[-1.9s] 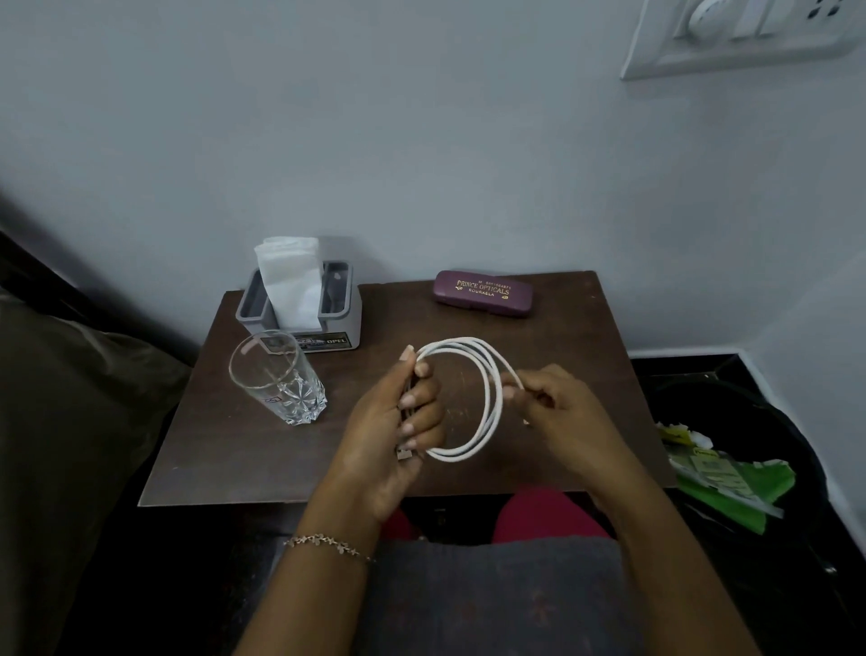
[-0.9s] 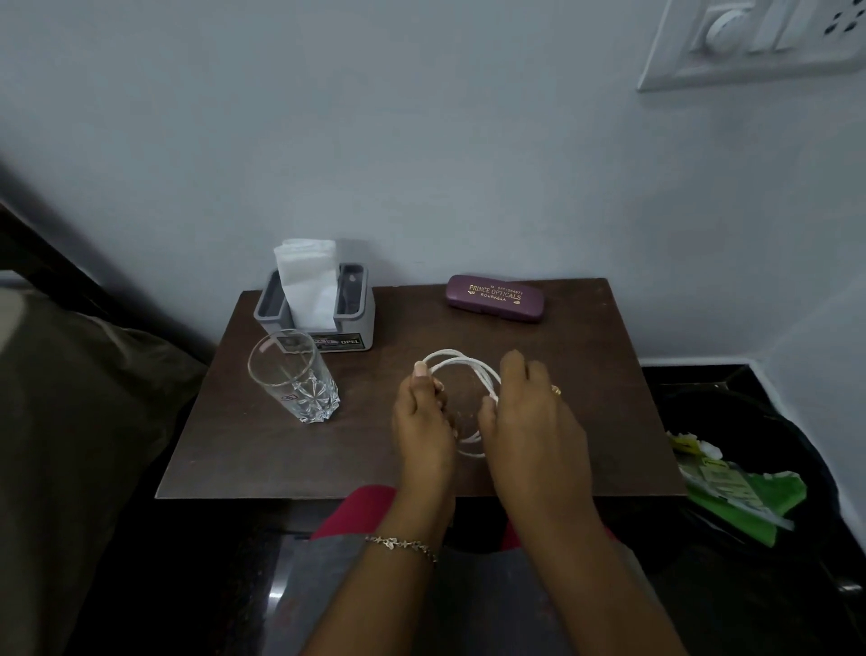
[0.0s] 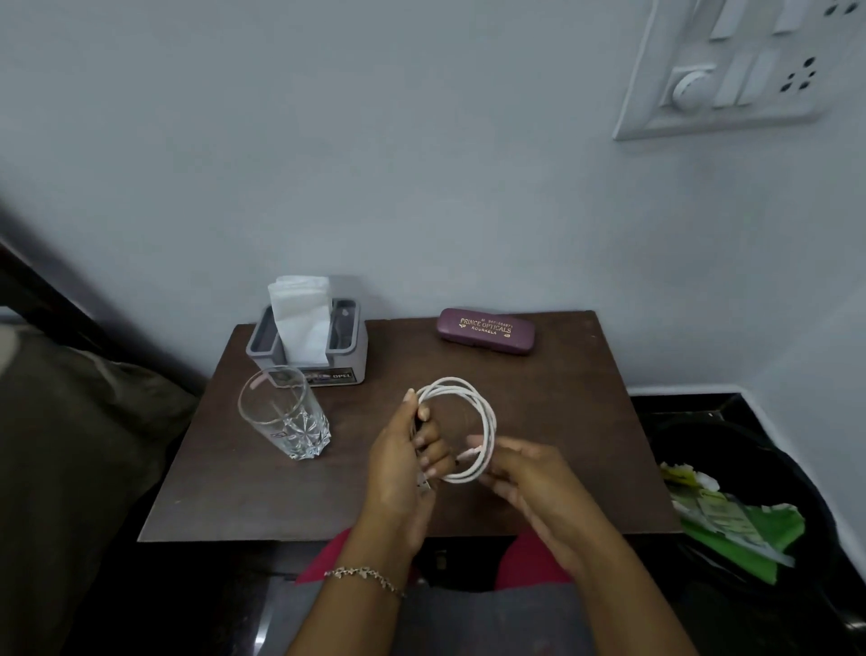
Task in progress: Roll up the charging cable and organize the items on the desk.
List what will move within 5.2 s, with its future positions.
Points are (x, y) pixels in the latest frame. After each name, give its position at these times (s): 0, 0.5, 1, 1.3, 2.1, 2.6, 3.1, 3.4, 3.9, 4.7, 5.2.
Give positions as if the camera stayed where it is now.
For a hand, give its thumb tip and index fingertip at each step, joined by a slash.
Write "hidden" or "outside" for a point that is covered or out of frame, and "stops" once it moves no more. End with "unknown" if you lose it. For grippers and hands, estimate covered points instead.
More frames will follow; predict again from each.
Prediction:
white charging cable: (456, 429) (467, 449) (484, 462) (471, 445) (434, 451) (478, 451) (500, 449) (505, 444) (504, 439) (458, 449) (507, 444)
left hand: (414, 389)/(425, 416) (431, 396)/(444, 428) (454, 399)/(466, 434) (434, 392)/(445, 426) (384, 418)/(400, 438) (439, 394)/(470, 420) (441, 427)/(451, 446) (469, 440)/(489, 449) (480, 435)/(483, 429) (440, 453)/(420, 442) (490, 482)/(510, 452)
right hand: (481, 450)/(460, 449) (544, 427)/(526, 420) (520, 448)/(504, 443) (497, 444)/(482, 428) (472, 461)/(476, 458) (483, 428)/(467, 427) (516, 418)/(503, 421) (518, 416)/(508, 422) (519, 414)/(513, 425) (483, 434)/(478, 412) (520, 429)/(517, 403)

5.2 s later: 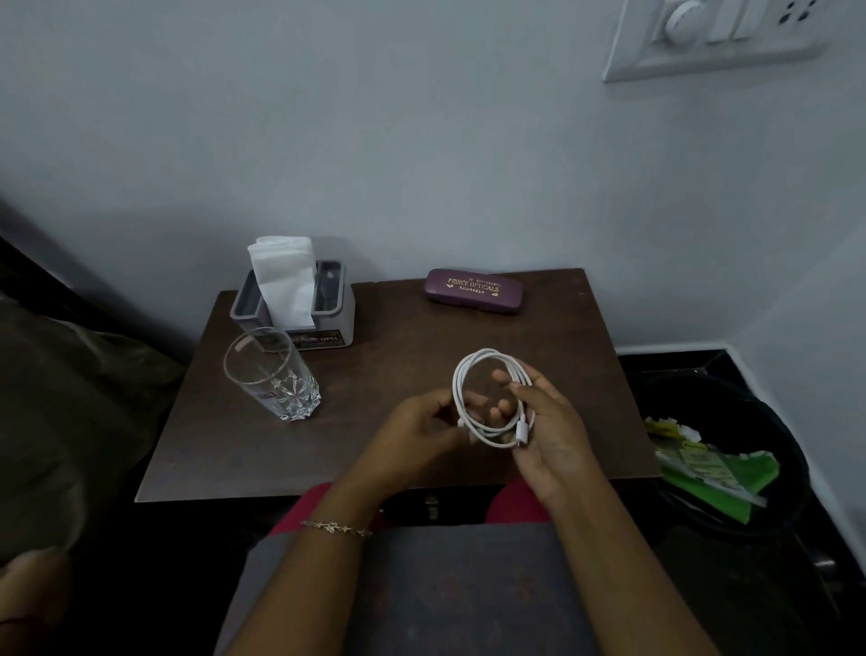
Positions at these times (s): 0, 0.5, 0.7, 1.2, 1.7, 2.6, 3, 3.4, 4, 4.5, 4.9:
white charging cable: (492, 398) (506, 406) (502, 403) (476, 395) (461, 399) (453, 399) (455, 401) stops
purple eyeglass case: (474, 291) (474, 291) (474, 291) (474, 291) (474, 291) (474, 291) (474, 291) (473, 282) (447, 300) stops
left hand: (475, 433)/(494, 404) (485, 461)/(496, 447) (480, 456)/(491, 440) (458, 402)/(469, 399) (444, 411)/(436, 410) (412, 388)/(395, 380) (413, 340)/(405, 328) (438, 285)/(417, 270) (411, 295)/(402, 296) (408, 346)/(395, 345) (436, 406)/(425, 390)
right hand: (505, 383)/(501, 358) (528, 367)/(527, 362) (528, 364)/(527, 356) (499, 369)/(500, 361) (474, 415)/(484, 378) (476, 385)/(495, 371) (535, 354)/(552, 347) (508, 315)/(546, 293) (490, 304)/(502, 295) (501, 349)/(508, 343) (477, 410)/(482, 392)

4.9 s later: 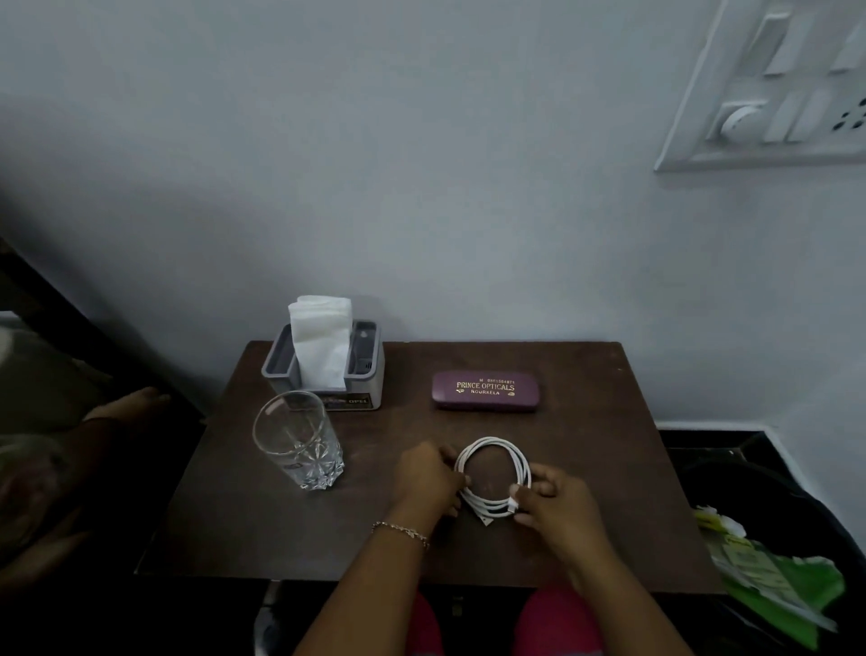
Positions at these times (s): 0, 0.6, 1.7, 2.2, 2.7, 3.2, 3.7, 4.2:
white charging cable: (492, 477) (514, 471) stops
clear drinking glass: (299, 441) (299, 441) (299, 441) (302, 437) (328, 452) (341, 463) stops
grey tissue holder with tissues: (325, 364) (325, 364) (325, 364) (325, 364) (325, 364) (325, 364) (329, 360) (348, 373)
left hand: (466, 486)/(455, 467) (448, 433)/(430, 410) (410, 469)/(404, 443) (329, 488)/(304, 434) (351, 506)/(329, 456) (294, 500)/(282, 444) (312, 437)/(295, 379) (343, 443)/(323, 396)
right hand: (511, 495)/(515, 473) (567, 448)/(566, 438) (478, 414)/(497, 377) (332, 484)/(348, 421) (354, 497)/(358, 445) (397, 474)/(398, 431) (397, 429)/(389, 381) (411, 447)/(410, 395)

